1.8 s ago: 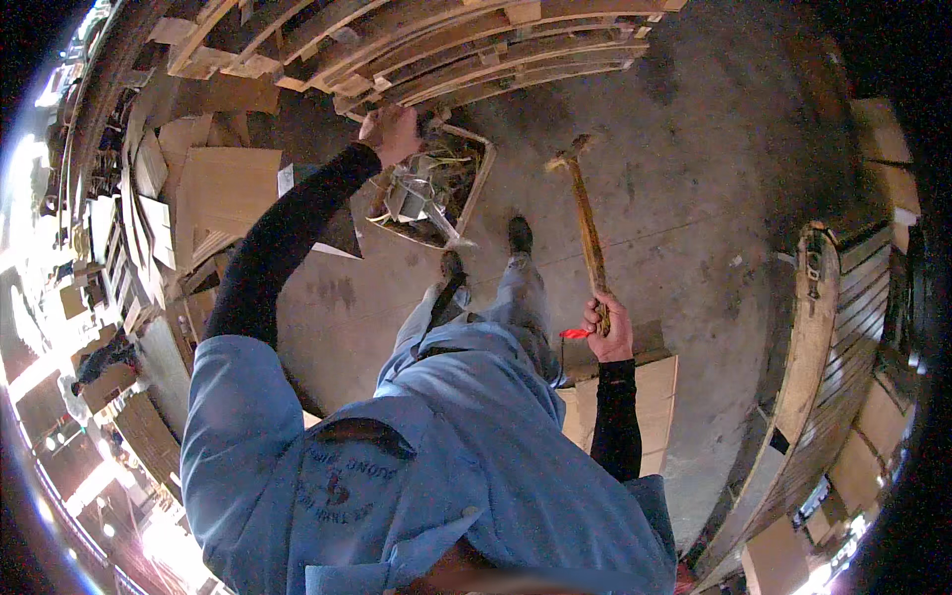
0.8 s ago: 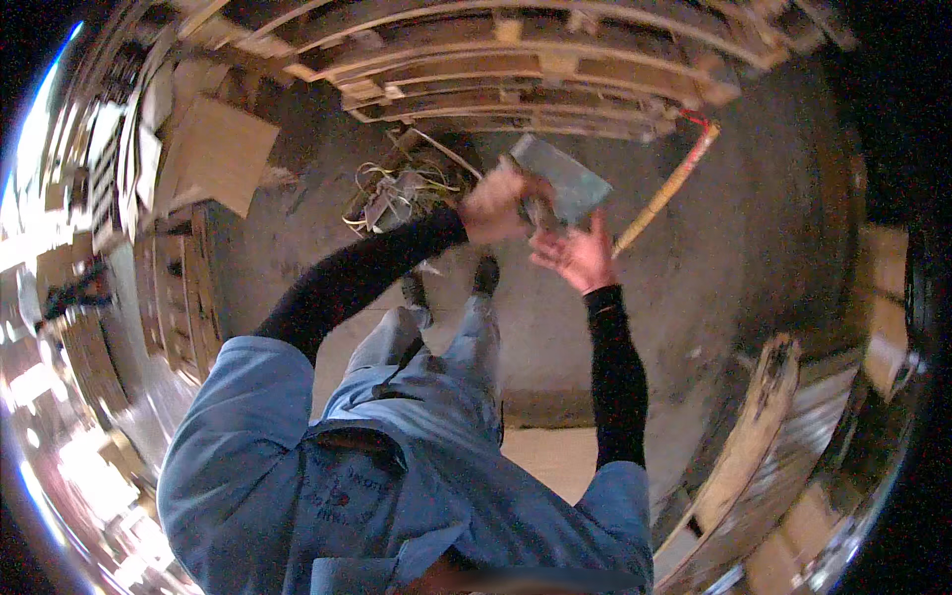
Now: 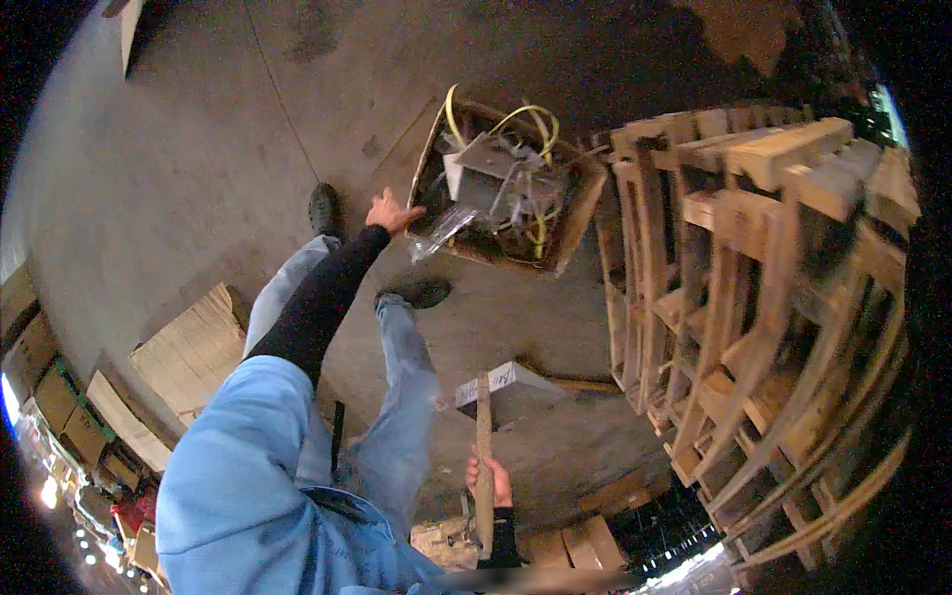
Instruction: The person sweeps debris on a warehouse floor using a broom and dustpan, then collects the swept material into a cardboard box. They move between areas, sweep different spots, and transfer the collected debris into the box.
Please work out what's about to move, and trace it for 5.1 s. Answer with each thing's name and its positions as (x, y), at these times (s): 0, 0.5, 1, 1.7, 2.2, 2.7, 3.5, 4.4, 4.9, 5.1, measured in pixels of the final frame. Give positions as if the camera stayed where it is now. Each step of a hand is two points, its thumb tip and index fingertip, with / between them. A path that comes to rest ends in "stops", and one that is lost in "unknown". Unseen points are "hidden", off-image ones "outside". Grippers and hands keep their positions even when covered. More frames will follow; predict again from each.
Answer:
metal dustpan with wooden handle: (498, 399) (492, 412) (485, 362) (579, 140) (549, 24) (559, 11) outside outside (542, 5) outside
small open cardboard box: (503, 186) (503, 183) (321, 117) (153, 41) (192, 31) (173, 46) (183, 22) (198, 20) (193, 11) (195, 8)
left hand: (425, 211)/(387, 189) (421, 181)/(421, 171) (243, 191)/(253, 175) (151, 255)/(152, 242) (233, 187)/(229, 190) (246, 162)/(235, 173) (280, 141)/(270, 147) (291, 134)/(285, 139) (282, 142)/(279, 144) (291, 132)/(280, 138)
right hand: (486, 456)/(473, 447) (475, 472)/(461, 461) (476, 426)/(460, 430) (581, 189)/(578, 205) (573, 37)/(577, 50) (516, 15)/(515, 24) (570, 8)/(570, 18) outside/(572, 12) outside/(539, 0) outside

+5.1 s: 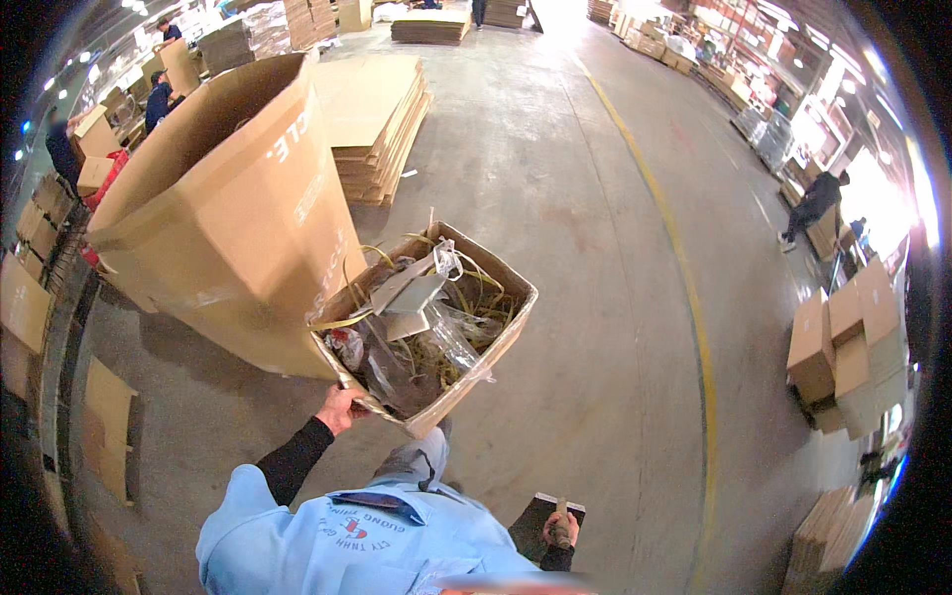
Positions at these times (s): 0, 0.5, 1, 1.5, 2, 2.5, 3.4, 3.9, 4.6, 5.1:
metal dustpan with wooden handle: (549, 521) (552, 509) (553, 491) (565, 464) (573, 486) (600, 497) (610, 408) (591, 377) (562, 318) (522, 294)
small open cardboard box: (422, 324) (422, 326) (425, 323) (420, 317) (422, 376) (443, 393) (433, 378) (431, 351) (423, 306) (421, 274)
left hand: (362, 391)/(361, 384) (370, 395)/(367, 386) (384, 395)/(378, 386) (391, 386)/(389, 381) (406, 445)/(405, 441) (435, 467)/(432, 465) (454, 453)/(445, 450) (462, 420)/(453, 419) (461, 357)/(445, 360) (471, 302)/(452, 308)
right hand: (571, 512)/(560, 513) (572, 512)/(559, 514) (573, 482)/(566, 484) (580, 461)/(572, 464) (589, 478)/(580, 481) (617, 494)/(609, 497) (629, 403)/(621, 407) (615, 350)/(609, 353) (587, 295)/(582, 295) (551, 263)/(557, 257)

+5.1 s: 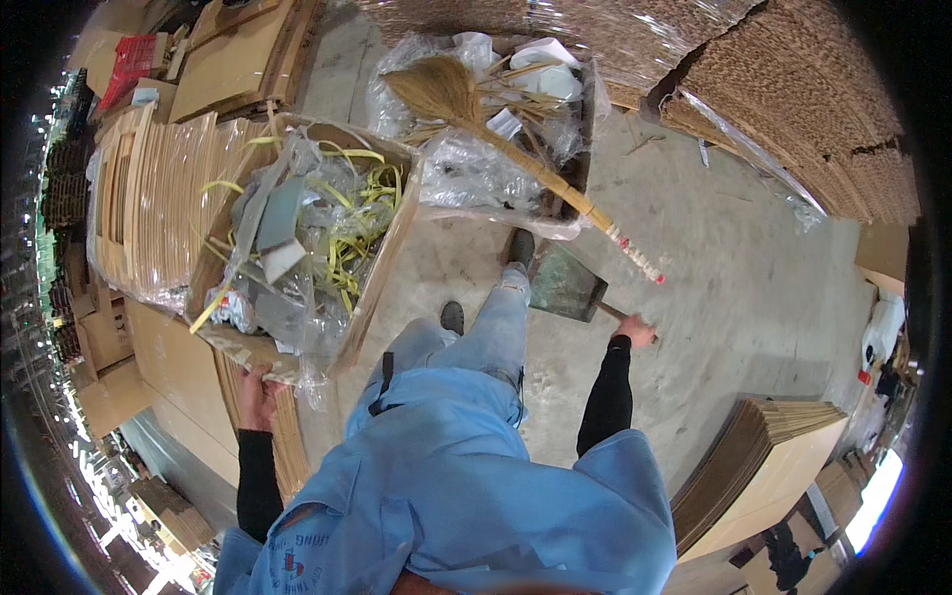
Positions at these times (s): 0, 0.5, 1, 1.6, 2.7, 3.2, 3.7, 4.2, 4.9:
metal dustpan with wooden handle: (574, 289) (621, 304) stops
small open cardboard box: (305, 245) (323, 230) (350, 179) (369, 124) (451, 124) (481, 118) (487, 122) (483, 109) (531, 35)
full straw broom with red and white taped handle: (513, 153) (519, 149) (673, 205) (630, 175) stops
left hand: (267, 365)/(258, 347) (262, 358)/(253, 340) (245, 283)/(246, 267) (243, 193)/(246, 182) (355, 167)/(331, 165) (398, 111)/(373, 114) (425, 115)/(405, 121) (416, 102)/(397, 110) outside
right hand: (631, 312)/(649, 314) (589, 254)/(594, 244) (667, 375)/(671, 373) (359, 258)/(356, 181) (554, 176)/(550, 181) (562, 112)/(582, 105) (548, 121)/(577, 118) (566, 95)/(577, 89) (701, 35)/(696, 55)

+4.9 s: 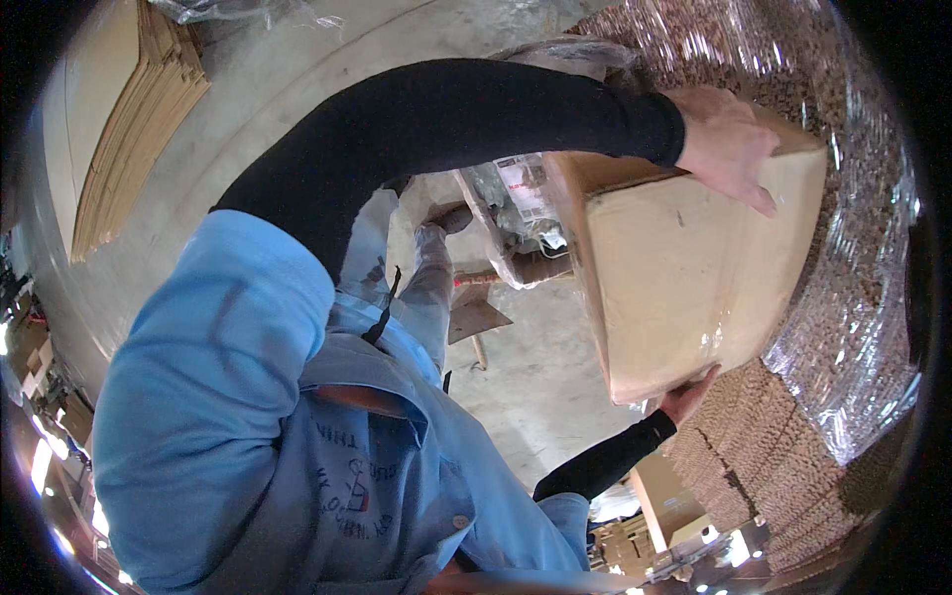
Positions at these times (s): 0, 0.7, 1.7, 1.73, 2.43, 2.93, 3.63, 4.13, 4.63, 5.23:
metal dustpan with wooden handle: (474, 318) (474, 318) (474, 318) (474, 318) (474, 318) (474, 318) (468, 321) (487, 348) stops
small open cardboard box: (687, 260) (696, 271) (484, 149) (487, 139) (280, 84) (225, 209) (251, 271) (261, 255) (251, 273) (265, 290)
full straw broom with red and white taped handle: (479, 277) (479, 277) (479, 277) (479, 277) (479, 277) (479, 277) (479, 277) (479, 277) (540, 329) (537, 268)
left hand: (762, 221)/(740, 155) (793, 208)/(768, 92) (312, 14)/(348, 38) (311, 16)/(344, 35) (170, 123)/(180, 111) (178, 266)/(179, 255) (218, 327)/(215, 322) (210, 332)/(209, 329) (211, 346)/(212, 342) (231, 353)/(231, 344)
right hand: (718, 368)/(703, 350) (733, 426)/(725, 400) unknown

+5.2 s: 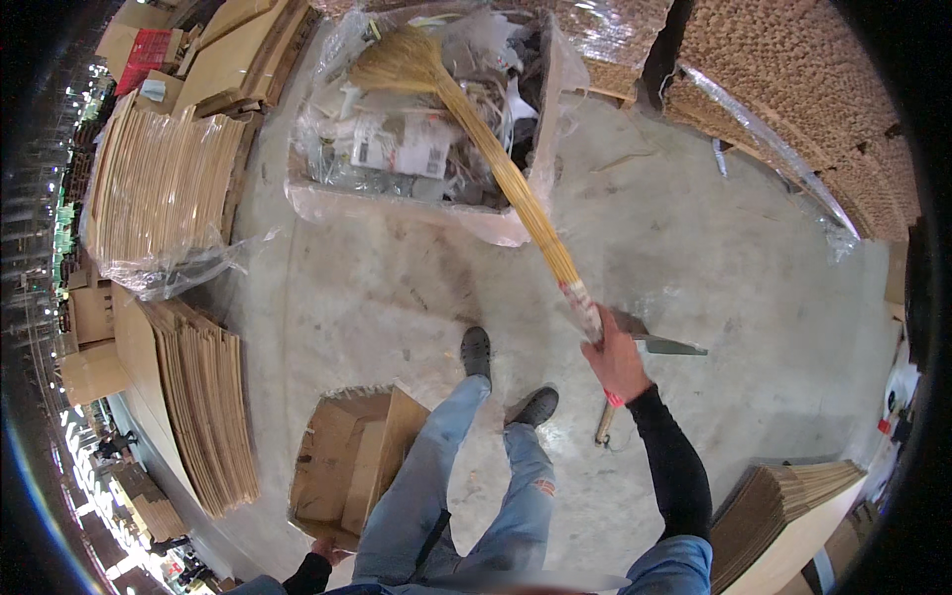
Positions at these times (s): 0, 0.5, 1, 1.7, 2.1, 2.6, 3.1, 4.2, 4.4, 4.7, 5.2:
metal dustpan with wooden handle: (654, 350) (654, 350) (654, 350) (654, 350) (645, 366) (581, 401) (462, 344) (228, 466) (219, 471) (211, 467) (206, 443)
small open cardboard box: (353, 464) (361, 459) (348, 460) (324, 432) (352, 433) (365, 531) (375, 539) (360, 536) (349, 540) (322, 546) (269, 533)
full straw broom with red and white taped handle: (498, 167) (507, 177) (490, 104) (490, 104) (490, 104) (490, 104) (490, 104) hidden hidden hidden hidden
left hand: (341, 539)/(343, 532) (344, 529)/(357, 527) (325, 531)/(335, 530) (287, 531)/(288, 532) (306, 524)/(308, 523) (366, 591)/(375, 590) (398, 567)/(408, 563) (371, 544)/(370, 538) (358, 552)/(359, 546) (330, 554)/(333, 549) (268, 530)/(270, 525)
right hand: (589, 350)/(602, 310) (617, 420)/(629, 381) (613, 239)/(630, 209) (619, 403)/(639, 401) (591, 417)/(604, 420) (600, 459)/(605, 465) (477, 394)/(482, 393) (230, 472)/(231, 468) (220, 481)/(221, 479) (216, 476)/(218, 475) (220, 458)/(223, 459)

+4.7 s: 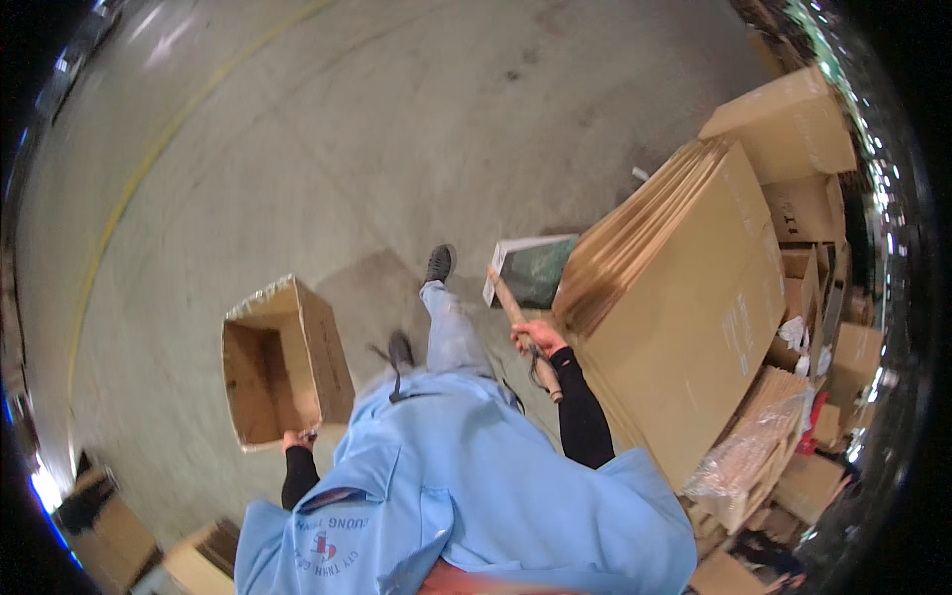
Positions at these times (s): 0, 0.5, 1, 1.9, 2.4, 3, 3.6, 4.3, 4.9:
metal dustpan with wooden handle: (527, 277) (560, 195) (606, 165) (692, 60) (730, 38) (760, 45) (787, 70) (817, 131) (845, 177)
small open cardboard box: (286, 364) (311, 185) (419, 55) (560, 3) outside (663, 6) (721, 21) (767, 99) (801, 173)
left hand: (290, 424)/(296, 423) (318, 192)/(326, 195) (410, 58)/(412, 65) (543, 0)/(543, 8) outside outside (712, 4)/(706, 1) (763, 78)/(760, 76) (801, 152)/(800, 152)
right hand: (513, 326)/(512, 333) (512, 221)/(506, 224) (566, 167)/(559, 171) (688, 71)/(682, 71) (717, 45)/(714, 48) (745, 49)/(743, 51) (770, 68)/(767, 70) (803, 127)/(800, 131) (830, 166)/(826, 172)

